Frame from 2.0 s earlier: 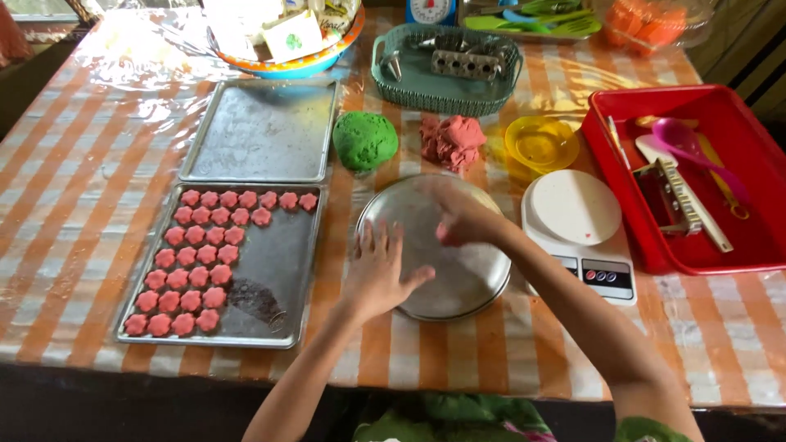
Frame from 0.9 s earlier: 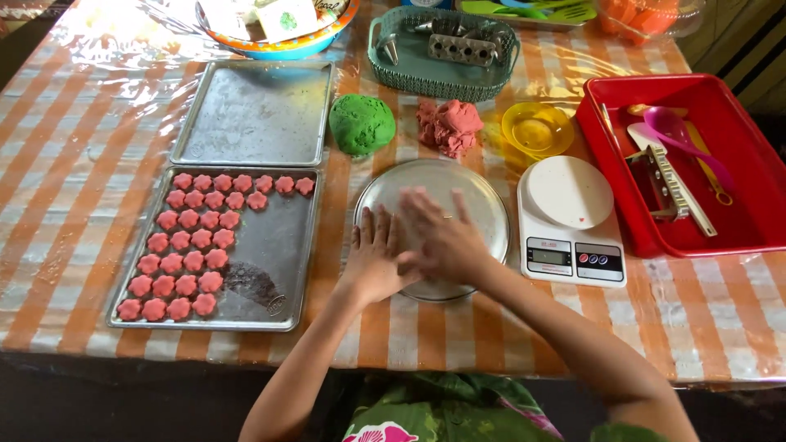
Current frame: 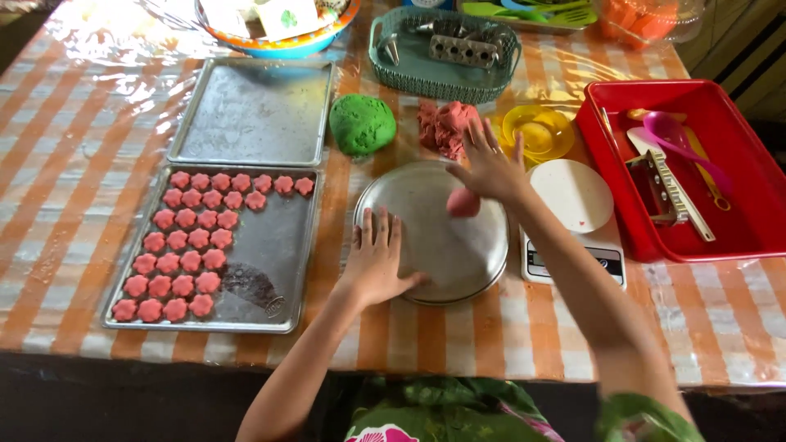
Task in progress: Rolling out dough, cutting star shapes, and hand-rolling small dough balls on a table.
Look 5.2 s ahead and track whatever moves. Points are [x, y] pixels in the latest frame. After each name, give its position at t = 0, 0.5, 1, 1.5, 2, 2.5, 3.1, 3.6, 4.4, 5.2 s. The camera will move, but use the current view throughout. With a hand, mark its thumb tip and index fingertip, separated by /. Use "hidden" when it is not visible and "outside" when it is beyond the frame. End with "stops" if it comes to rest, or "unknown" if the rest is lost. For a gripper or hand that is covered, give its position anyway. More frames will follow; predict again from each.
small pink dough ball: [463, 203] [441, 209] [416, 217] [443, 204] [436, 214] [432, 212] [428, 208] [449, 207] [441, 208] [417, 216]
right hand: [441, 165]/[461, 131] [418, 248]/[417, 208] [355, 187]/[361, 141] [402, 170]/[416, 138] [431, 211]/[423, 174] [359, 245]/[354, 200] [371, 176]/[379, 135] [429, 185]/[433, 157] [402, 180]/[406, 160] [403, 211]/[400, 207]

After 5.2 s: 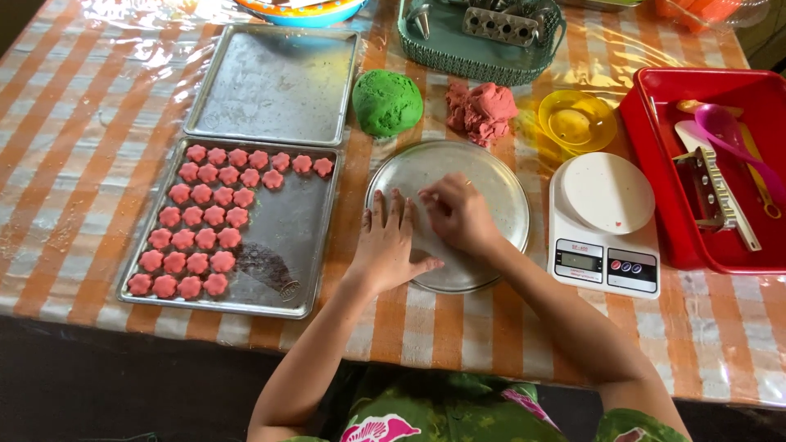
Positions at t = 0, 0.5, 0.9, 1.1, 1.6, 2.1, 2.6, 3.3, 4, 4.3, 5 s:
small pink dough ball: [440, 205] [433, 219] [418, 206] [420, 209] [424, 214] [460, 209] hidden hidden hidden [471, 182] [462, 175]
left hand: [442, 265]/[408, 202] [449, 245]/[442, 202] [426, 224]/[414, 185] [420, 235]/[417, 186] [418, 209]/[431, 199] [436, 184]/[431, 147] [413, 207]/[400, 177] stops
right hand: [425, 199]/[422, 195] [450, 189]/[438, 194] [413, 223]/[419, 166] [412, 221]/[409, 179] [428, 197]/[418, 165] [449, 191]/[431, 160] [383, 167]/[388, 124] [383, 218]/[378, 167] [395, 212]/[388, 161] [437, 150]/[444, 120] [427, 144]/[446, 98]

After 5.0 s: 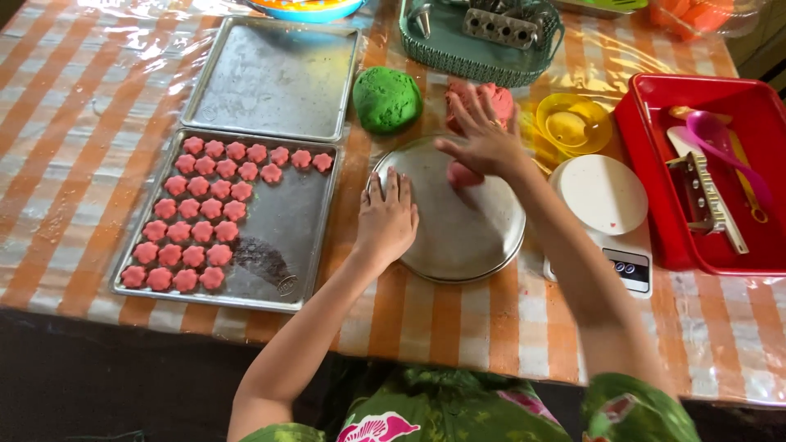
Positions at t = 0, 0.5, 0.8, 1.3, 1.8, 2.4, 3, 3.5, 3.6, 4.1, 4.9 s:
small pink dough ball: [463, 174] [461, 176] [460, 177] [451, 209] [452, 205] [447, 192] [460, 206] [450, 171] [440, 178] [439, 219] [436, 233]
left hand: [413, 208]/[403, 179] [418, 227]/[403, 178] [413, 210]/[404, 178] [419, 214]/[407, 181] [414, 216]/[404, 180] [463, 215]/[451, 169] [460, 220]/[465, 196] [460, 198]/[440, 156] [462, 199]/[435, 161] [425, 182]/[439, 208] [410, 184]/[427, 168]
right hand: [430, 143]/[449, 98] [428, 230]/[424, 184] [418, 156]/[435, 114] [438, 213]/[431, 167] [445, 199]/[435, 199] [468, 170]/[439, 162] [471, 164]/[451, 193] [499, 151]/[452, 138] [483, 159]/[440, 145] [448, 197]/[447, 204] [437, 187]/[429, 223]

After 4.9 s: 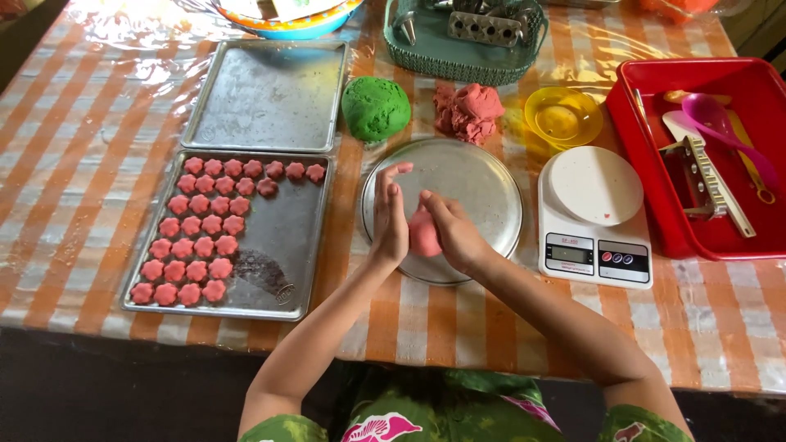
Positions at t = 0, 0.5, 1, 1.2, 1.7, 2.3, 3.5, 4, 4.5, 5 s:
small pink dough ball: [424, 233] [444, 218] [437, 209] [431, 222] [439, 240] [412, 216] [439, 204] [456, 215] [446, 235] [451, 225]
left hand: [391, 187]/[411, 170] [452, 199]/[461, 224] [424, 191]/[440, 189] [425, 195]/[438, 203] [433, 192]/[460, 220] [403, 174]/[411, 199] [407, 269]/[393, 209] stops
right hand: [422, 188]/[417, 223] [448, 172]/[448, 203] [455, 190]/[451, 201] [444, 196]/[450, 218] [430, 195]/[421, 144] [448, 170]/[423, 176] [410, 168]/[410, 138] [449, 193]/[440, 177] [439, 228]/[426, 189] [394, 212]/[387, 181]

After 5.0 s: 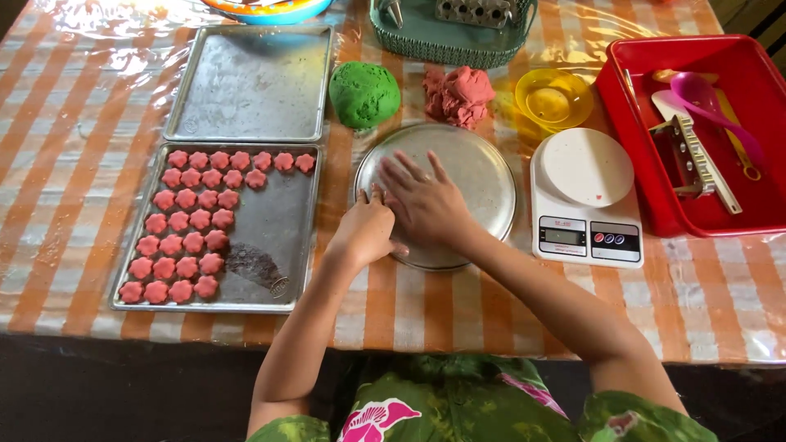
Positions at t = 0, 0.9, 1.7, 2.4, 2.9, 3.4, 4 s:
small pink dough ball: [446, 212] [453, 194] [426, 172] [433, 170] [428, 173] [426, 172] [419, 180]
left hand: [404, 254]/[384, 201] [422, 250]/[400, 194] [434, 197]/[421, 147] [429, 184]/[428, 160] [418, 174]/[424, 170] [409, 166]/[411, 159] [410, 170]/[415, 161]
right hand: [388, 201]/[380, 169] [448, 182]/[438, 163] [428, 187]/[435, 152] [438, 178]/[433, 148] [436, 175]/[433, 153] [440, 169]/[440, 149] [442, 161]/[430, 155]

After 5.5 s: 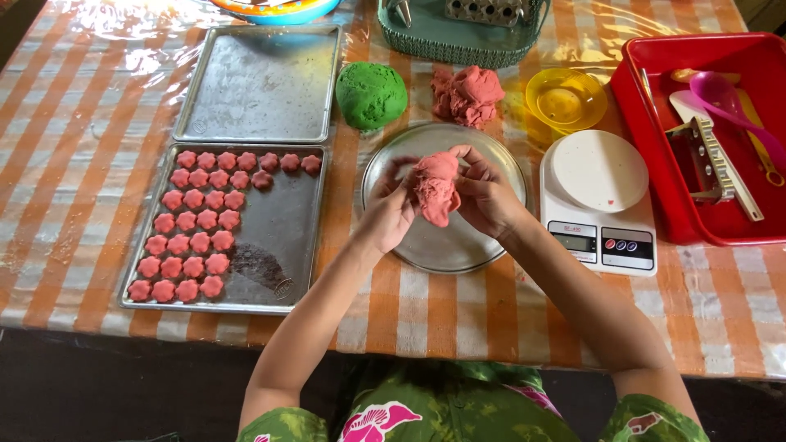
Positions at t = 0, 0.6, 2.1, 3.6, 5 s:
small pink dough ball: [436, 187] [439, 188] [395, 173] [434, 192] [426, 177]
left hand: [411, 170]/[416, 157] [448, 220]/[436, 154] [424, 177]/[419, 160] [435, 191]/[442, 172] [427, 193]/[427, 153]
right hand: [446, 176]/[447, 156] [450, 170]/[453, 158] [425, 203]/[418, 153] [440, 172]/[428, 148] [431, 195]/[429, 167]

